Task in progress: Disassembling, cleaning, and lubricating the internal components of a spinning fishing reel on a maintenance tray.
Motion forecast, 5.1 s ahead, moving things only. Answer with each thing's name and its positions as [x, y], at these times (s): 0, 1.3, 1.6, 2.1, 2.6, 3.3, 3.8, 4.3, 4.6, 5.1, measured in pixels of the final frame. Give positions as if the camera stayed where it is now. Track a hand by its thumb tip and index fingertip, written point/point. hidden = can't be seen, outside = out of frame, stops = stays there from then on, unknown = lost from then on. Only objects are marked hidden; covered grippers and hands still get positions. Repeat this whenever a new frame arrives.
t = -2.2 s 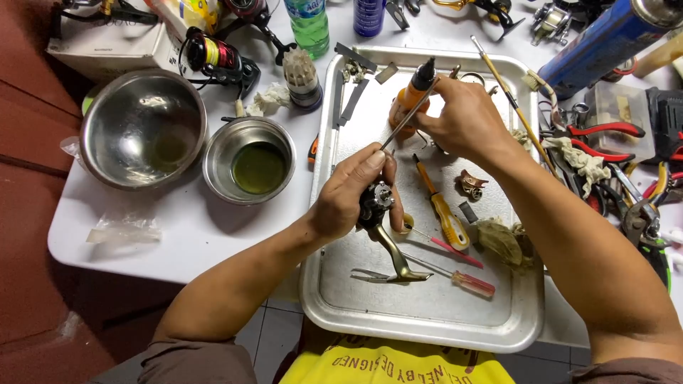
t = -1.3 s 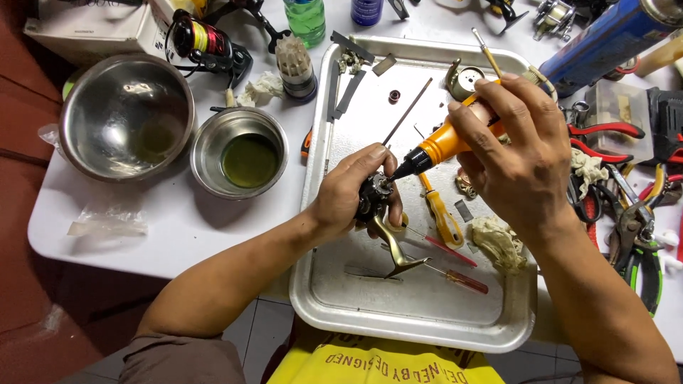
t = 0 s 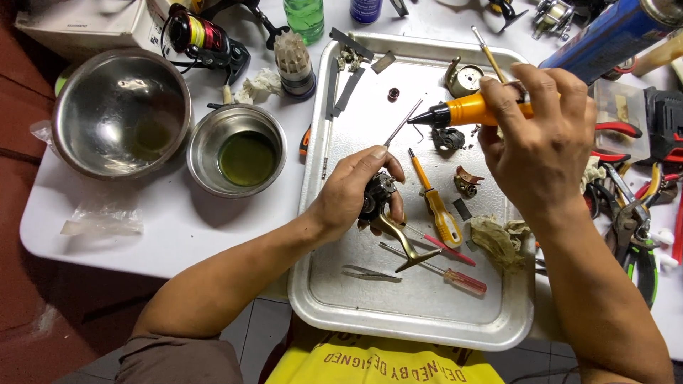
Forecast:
orange oil bottle with black nozzle: [473, 110] [480, 105] [491, 98] [422, 79] [387, 93] stops
black reel body with gold foot: [378, 199] [376, 196] [375, 196] [362, 188] [368, 194] [380, 207] [379, 206] [380, 209] stops
thin metal reel shaft: [403, 123] [405, 122] [404, 121] [380, 96] [379, 101] [441, 118] [448, 186] [438, 192] [432, 193] [427, 192]
left hand: [382, 149]/[400, 177] [377, 145]/[404, 178] [375, 143]/[405, 177] [353, 135]/[400, 155] [356, 140]/[403, 153] [368, 154]/[410, 172] [369, 149]/[408, 171] [376, 159]/[412, 174] [390, 168]/[412, 175] [385, 158]/[410, 178]
right hand: [493, 112]/[495, 79] [505, 106]/[505, 75] [505, 105]/[514, 66] [406, 101]/[409, 84] [400, 115]/[421, 74] [434, 150]/[431, 144] [486, 196]/[477, 182] [479, 196]/[468, 184] [472, 189]/[474, 188] [456, 189]/[463, 185]

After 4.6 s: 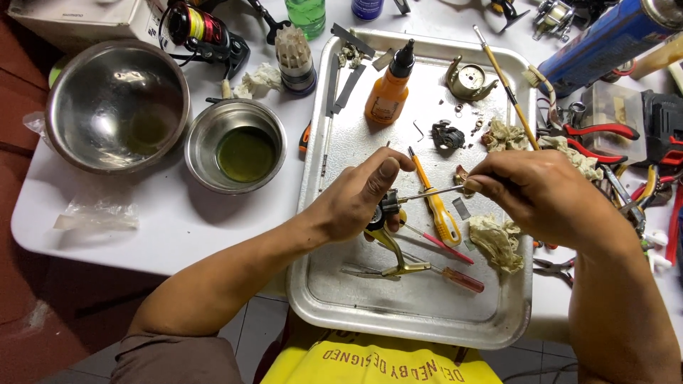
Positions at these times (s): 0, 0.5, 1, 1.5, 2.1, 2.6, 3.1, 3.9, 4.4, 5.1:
black reel body with gold foot: [384, 210] [382, 210] [383, 211] [385, 209] [393, 210] [394, 210] [398, 212] [412, 212] stops
thin metal reel shaft: [432, 192] [428, 191] [426, 191] [423, 192] [430, 181] [428, 182] [431, 182] [442, 181] stops
left hand: [393, 165]/[413, 173] [388, 155]/[411, 176] [389, 155]/[414, 175] [391, 153]/[415, 174] [390, 155]/[423, 179] [390, 153]/[424, 177] [401, 177]/[426, 174] [394, 215]/[433, 171] [401, 215]/[438, 175] [393, 215]/[435, 174]
right hand: [473, 188]/[475, 187] [457, 188]/[464, 184] [452, 180]/[465, 189] [443, 178]/[447, 193] [448, 161]/[448, 182] [438, 167]/[441, 180] [443, 168]/[448, 179] [460, 171]/[455, 170] [454, 174]/[446, 176] [454, 171]/[443, 172]

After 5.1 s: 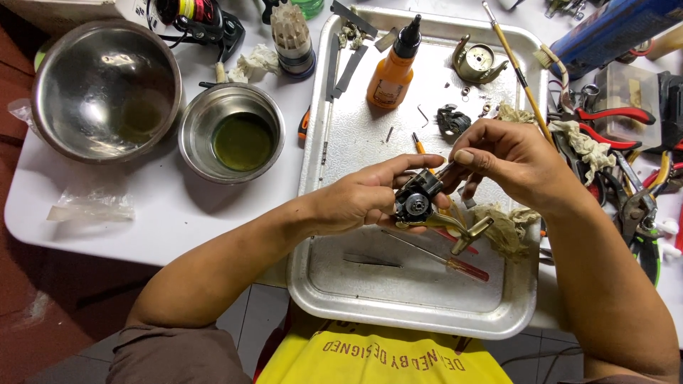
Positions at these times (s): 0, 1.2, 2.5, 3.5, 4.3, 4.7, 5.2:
black reel body with gold foot: [417, 202] [362, 135] [394, 171] [334, 108] [335, 113] [337, 114] [358, 127]
thin metal reel shaft: [445, 170] [354, 80] [400, 116] [304, 61] [306, 58] [309, 56] [355, 78]
left hand: [397, 205]/[442, 162] [340, 101]/[366, 81] [389, 146]/[418, 120] [298, 79]/[343, 48] [295, 79]/[350, 55] [294, 78]/[352, 54] [379, 138]/[383, 80]
right hand: [461, 159]/[450, 160] [488, 188]/[500, 173] [470, 147]/[452, 158] [368, 248]/[356, 223] [320, 249]/[325, 248] [300, 232]/[320, 233] [409, 187]/[405, 193]

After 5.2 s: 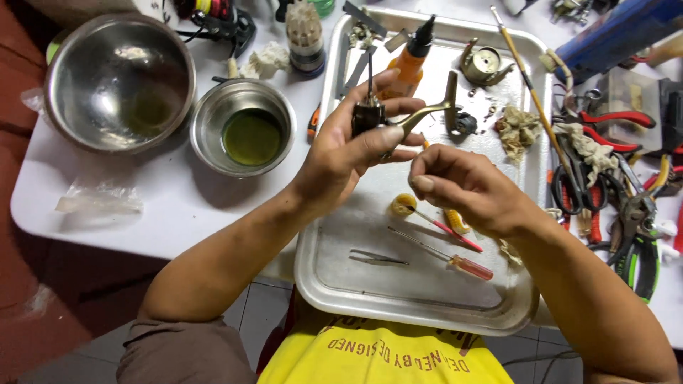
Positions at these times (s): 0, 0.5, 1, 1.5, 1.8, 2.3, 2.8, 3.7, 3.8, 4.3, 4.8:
black reel body with gold foot: [371, 123] [387, 138] [398, 148] [406, 171] [406, 175] [411, 181] [407, 172] [383, 150] [385, 152] [383, 153] [400, 172]
thin metal reel shaft: [370, 75] [385, 93] [397, 106] [419, 146] [422, 152] [430, 162] [413, 140] [372, 98] [375, 98] [377, 101] [405, 126]
yellow-handled screwdriver: [452, 217] [452, 217] [452, 217] [452, 217] [452, 217] [452, 217] [452, 217] [452, 217] [452, 217] [496, 177] [447, 171]
tiny screw: hidden hidden [446, 172] [439, 181] [441, 183] [446, 191] hidden hidden hidden hidden hidden
left hand: [394, 133]/[396, 78] [412, 157]/[406, 87] [410, 150]/[420, 122] [432, 181]/[431, 175] [439, 188]/[436, 174] [442, 192]/[444, 182] [428, 172]/[434, 171] [392, 118]/[403, 115] [394, 119]/[401, 117] [395, 121]/[415, 111] [418, 150]/[422, 159]
right hand: [420, 182]/[415, 188] [442, 172]/[436, 177] [453, 180]/[451, 180] [447, 189]/[444, 188] [446, 185]/[439, 188] [451, 187]/[444, 190] [490, 190]/[485, 181] [485, 192]/[495, 185] [459, 192]/[467, 175] [487, 191]/[490, 152] [479, 222]/[456, 170]

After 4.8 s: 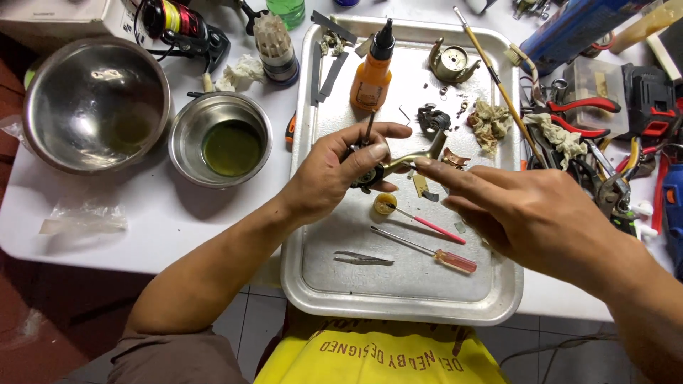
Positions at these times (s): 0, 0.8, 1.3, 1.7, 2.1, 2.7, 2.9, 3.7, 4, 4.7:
black reel body with gold foot: [369, 170] [368, 173] [370, 175] [367, 174] [365, 154] [364, 150] [363, 150] [366, 154] stops
thin metal reel shaft: [370, 126] [374, 139] [380, 145] [371, 125] [365, 124] [365, 129] [364, 129] [371, 136] [373, 137] [376, 144]
yellow-handled screwdriver: [411, 165] [394, 167] [397, 181] [399, 191] [401, 200] [391, 198] [389, 197] [390, 195] [390, 193] [383, 189]
left hand: [383, 147]/[390, 156] [387, 159]/[397, 164] [391, 166]/[410, 162] [373, 147]/[397, 153] [359, 156]/[390, 118] [359, 166]/[389, 112] [358, 167]/[387, 112] [367, 174]/[397, 122] [371, 176]/[398, 123] [381, 167]/[396, 126]
right hand: [451, 214]/[423, 165] [454, 198]/[410, 169] [467, 201]/[404, 175] [435, 215]/[404, 177] [405, 218]/[375, 181] [398, 216]/[383, 180] [397, 215]/[404, 202] [400, 210]/[407, 205] [398, 208]/[402, 198] [396, 201]/[402, 202]

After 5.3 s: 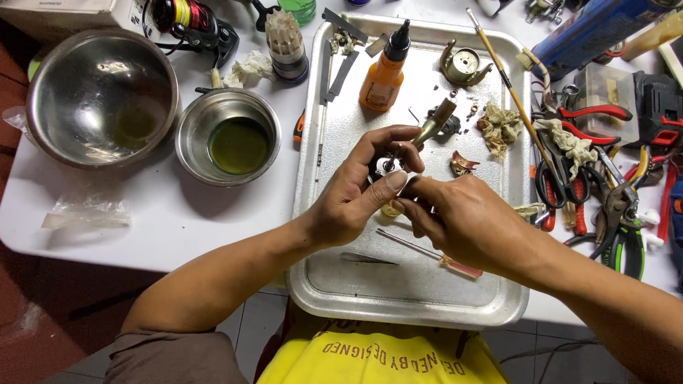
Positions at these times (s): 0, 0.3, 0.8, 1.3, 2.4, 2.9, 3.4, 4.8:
black reel body with gold foot: [388, 165] [375, 148] [314, 109] [329, 119] [376, 161] [378, 163] [376, 167] [380, 172]
thin metal reel shaft: [393, 158] [374, 130] [294, 75] [325, 95] [381, 139] [384, 142] [390, 153] [401, 163]
yellow-handled screwdriver: [401, 196] [402, 197] [365, 178] [402, 153] [441, 160] [418, 171] [432, 183] [433, 193]
left hand: [400, 178]/[415, 132] [384, 157]/[397, 112] [325, 107]/[318, 61] [357, 120]/[354, 107] [396, 159]/[406, 162] [400, 163]/[414, 164] [406, 168]/[410, 174] [413, 180]/[413, 183]
right hand: [398, 206]/[410, 219] [406, 205]/[419, 212] [386, 190]/[397, 198] [390, 184]/[394, 186] [452, 183]/[437, 149] [452, 195]/[416, 152] [457, 209]/[433, 176] [470, 239]/[435, 184]

